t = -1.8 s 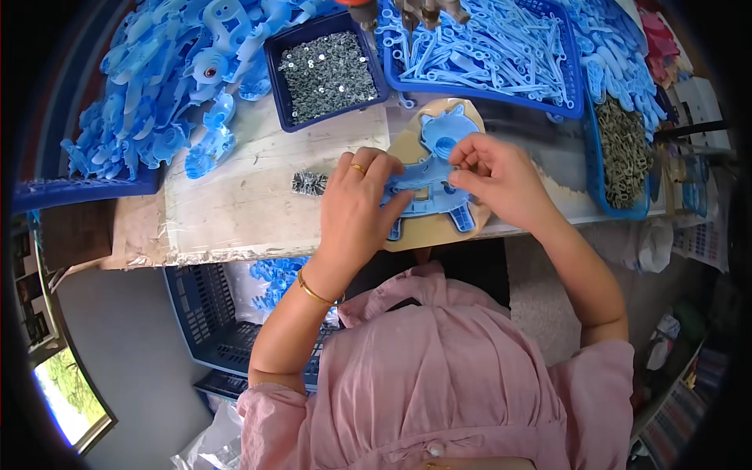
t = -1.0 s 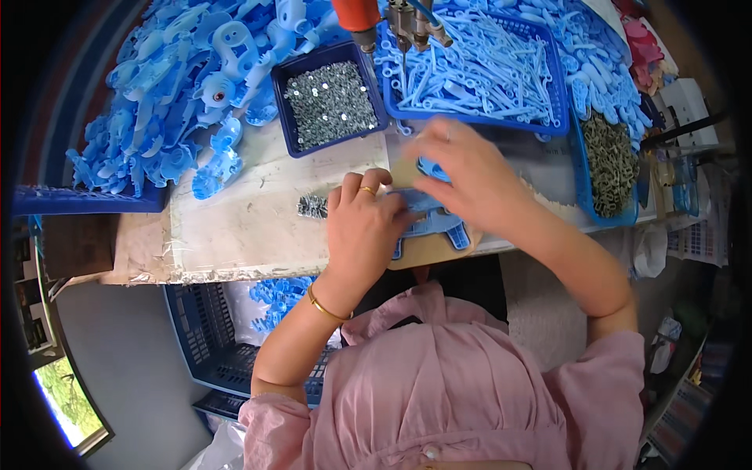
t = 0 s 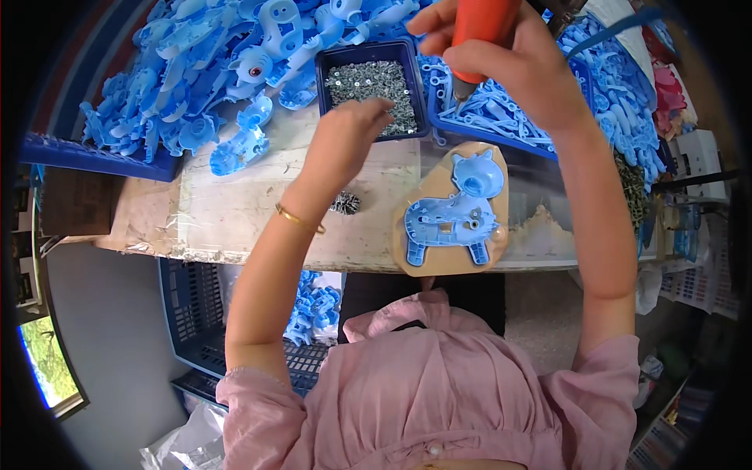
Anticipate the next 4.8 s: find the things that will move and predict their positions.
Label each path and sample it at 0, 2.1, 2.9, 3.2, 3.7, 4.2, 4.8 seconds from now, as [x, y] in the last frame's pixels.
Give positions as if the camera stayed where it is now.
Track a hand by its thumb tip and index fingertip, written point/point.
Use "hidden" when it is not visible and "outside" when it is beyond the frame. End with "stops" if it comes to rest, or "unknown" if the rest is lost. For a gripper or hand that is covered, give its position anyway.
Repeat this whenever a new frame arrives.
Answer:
blue toy animal body shell: [456, 214] [440, 226] [481, 213] [476, 207] [482, 203] [349, 319] hidden
orange electric screwdriver: [482, 29] [473, 98] [390, 25] stops
black auto-feed screwdriver with hoses: hidden hidden [591, 101] [574, 159] [575, 147] outside outside
tan moulded holding jig: [449, 253] [449, 253] [449, 253] [449, 253] [449, 253] [449, 253] [464, 211]
left hand: [386, 118]/[384, 114] [434, 239]/[422, 190] [462, 251]/[464, 223] [462, 249]/[463, 229] [460, 248]/[462, 231] [300, 362]/[306, 339] [464, 293]/[492, 253]
right hand: [439, 49]/outside [403, 169]/[411, 144] unknown

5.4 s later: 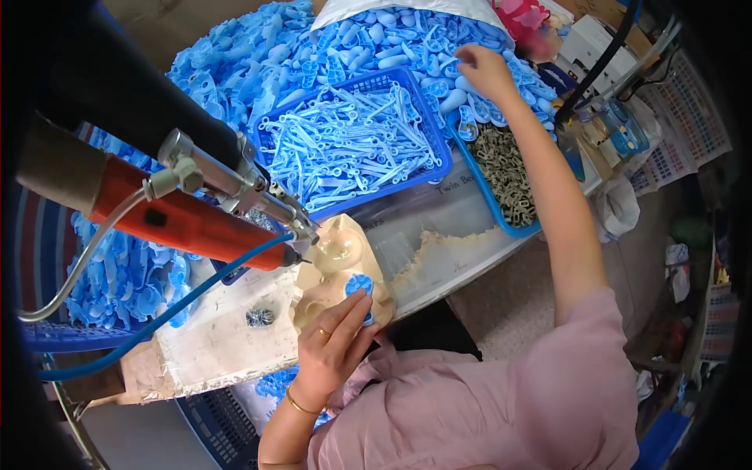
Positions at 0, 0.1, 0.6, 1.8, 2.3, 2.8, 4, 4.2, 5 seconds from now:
blue toy animal body shell: [179, 296] [179, 296] [179, 296] [187, 296] [326, 285] [338, 284] [346, 280] [347, 282] [332, 277]
blue toy leg piece: [360, 291] [355, 293] [312, 320] [313, 339] stops
blue toy leg piece: hidden hidden [427, 66] [369, 298] hidden hidden [376, 310] stops
thin blue plastic link rod: hidden hidden hidden hidden hidden hidden [338, 169] [359, 149] [370, 292]
left hand: [372, 324]/[369, 298] [369, 325]/[364, 300] [326, 344]/[317, 322] [206, 320]/[198, 309] [338, 331]/[333, 303] [332, 330]/[297, 288] [337, 321]/[316, 284] [336, 321]/[316, 285] [365, 305]/[369, 293]
right hand: [456, 67]/[450, 56] [438, 69]/[428, 59] [439, 74]/[423, 67] [392, 306]/[385, 302] [362, 312]/[350, 305] [368, 314]/[338, 310] [344, 172]/[341, 161] [353, 149]/[358, 147] [499, 168]/[498, 158]

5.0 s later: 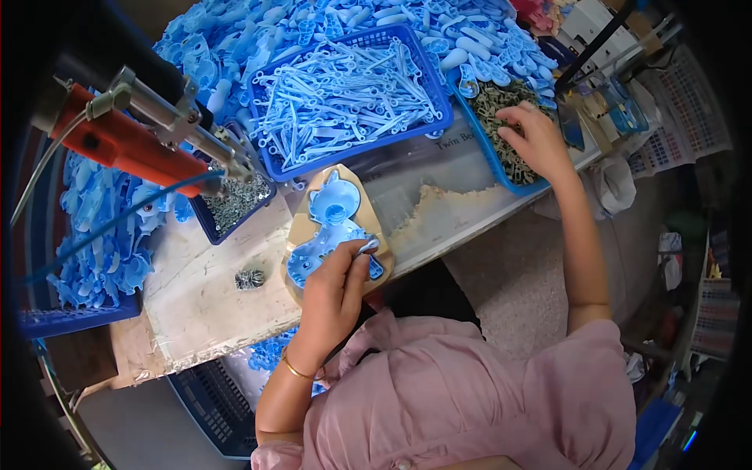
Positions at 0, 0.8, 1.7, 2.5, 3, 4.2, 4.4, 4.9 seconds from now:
blue toy animal body shell: [329, 233] [329, 233] [329, 233] [335, 243] [338, 245] [315, 256] stops
orange electric screwdriver: [129, 146] [129, 146] [129, 146] [129, 146] [129, 146] [169, 151] [198, 137] [225, 131]
thin blue plastic link rod: [367, 247] [368, 240] [350, 253] [331, 252] [333, 253] [308, 264] stops
small metal spring: hidden [389, 205] [344, 253] stops
left hand: [361, 260]/[366, 248] [366, 250]/[359, 243] [358, 263]/[353, 259] [319, 267]/[303, 253] [321, 267]/[308, 257] [256, 195]/[244, 196] [252, 192]/[240, 194] [244, 188]/[238, 192]
right hand: [500, 127]/[499, 118] [399, 198]/[399, 197] [356, 257]/[348, 245] [355, 239]/[348, 222] [358, 240]/[350, 228] [140, 180]/[127, 123] [186, 177]/[166, 127] [217, 185]/[196, 139]

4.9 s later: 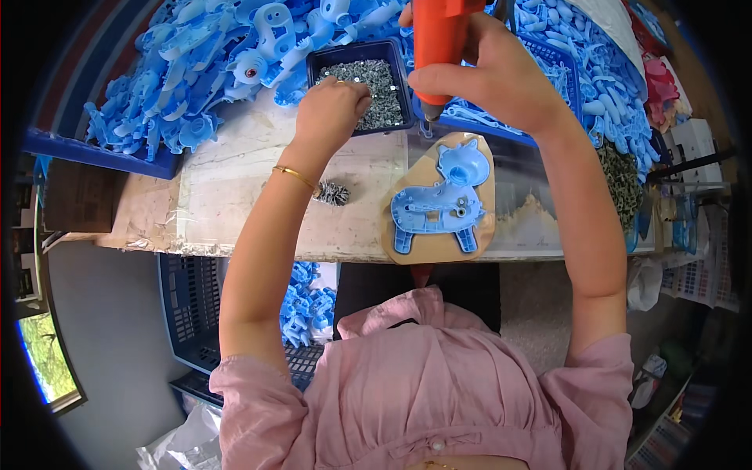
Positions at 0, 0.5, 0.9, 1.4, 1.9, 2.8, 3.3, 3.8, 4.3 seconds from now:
blue toy animal body shell: [444, 202] [444, 202] [444, 202] [426, 210] [421, 214] [459, 199] [449, 194] [443, 195] [291, 296]
orange electric screwdriver: [442, 41] [459, 53] [473, 69] [451, 93] [438, 103] [385, 53] stops
black auto-feed screwdriver with hoses: hidden hidden hidden hidden hidden hidden [531, 129] [531, 122] outside
left hand: [370, 105]/[360, 106] [406, 153]/[396, 145] [432, 185]/[421, 178] [428, 229]/[406, 176] [422, 230]/[405, 180] [442, 241]/[450, 212] [445, 235]/[447, 221] [444, 237]/[448, 223] [267, 331]/[264, 300]
right hand: [416, 79]/[407, 27] [409, 82]/[407, 40] [408, 113]/[403, 81] [386, 159]/[384, 125] [381, 171]/[381, 150] unknown

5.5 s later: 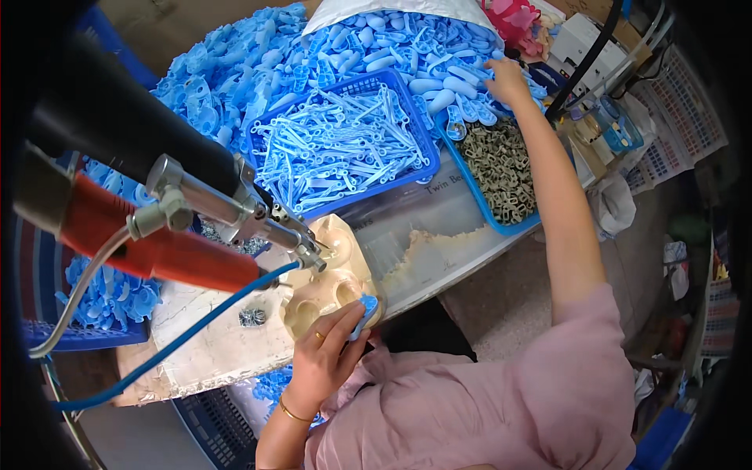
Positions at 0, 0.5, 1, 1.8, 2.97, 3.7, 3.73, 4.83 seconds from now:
blue toy animal body shell: [157, 220] [157, 220] [157, 220] [253, 294] [327, 284] stops
tan moulded holding jig: [331, 280] [331, 283] [316, 294] [316, 313] stops
blue toy leg piece: [364, 313] [293, 313] [283, 347] stops
blue toy leg piece: hidden [399, 162] [354, 303] [360, 310] stops
thin blue plastic link rod: hidden hidden hidden hidden hidden [360, 158] [350, 175] [349, 300]
left hand: [361, 333]/[360, 306] [319, 337]/[314, 313] [287, 317]/[276, 299] [259, 336]/[255, 321] [328, 324]/[307, 286] [323, 312]/[302, 280] [323, 308]/[300, 275] [347, 306]/[350, 298]
right hand: [486, 78]/[485, 67] [409, 143]/[406, 144] [353, 286]/[344, 280] [351, 247]/[344, 243] [354, 279]/[340, 274] [359, 164]/[357, 156] [352, 179]/[347, 171] [470, 170]/[465, 163]

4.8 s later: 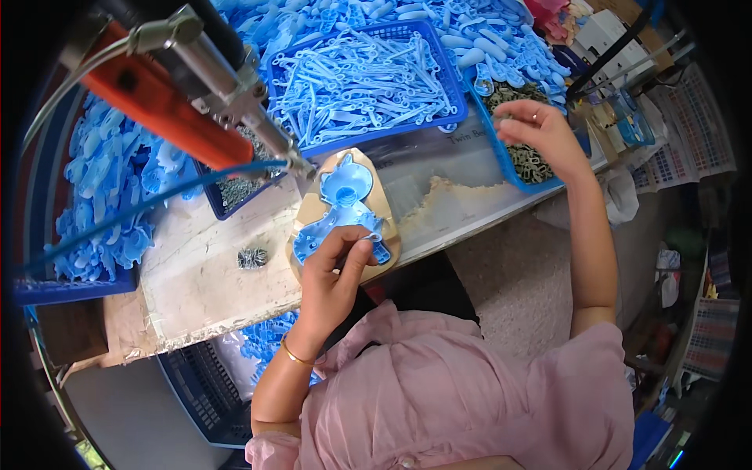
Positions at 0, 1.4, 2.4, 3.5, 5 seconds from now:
blue toy animal body shell: [341, 215] [341, 215] [344, 226] [346, 230] [340, 228]
orange electric screwdriver: [159, 103] [159, 103] [159, 103] [159, 103] [261, 112]
thin blue plastic link rod: [369, 237] [364, 245] [339, 234] [341, 235] [333, 235]
small metal spring: [498, 122] [357, 234] stops
left hand: [366, 243]/[369, 236] [363, 246]/[349, 242] [330, 247]/[312, 224] [328, 242]/[319, 240] [320, 214]/[306, 209]
right hand: [503, 123]/[497, 117] [366, 228]/[359, 218] [365, 221]/[362, 202] [314, 191]/[300, 175] [206, 196]/[187, 153]

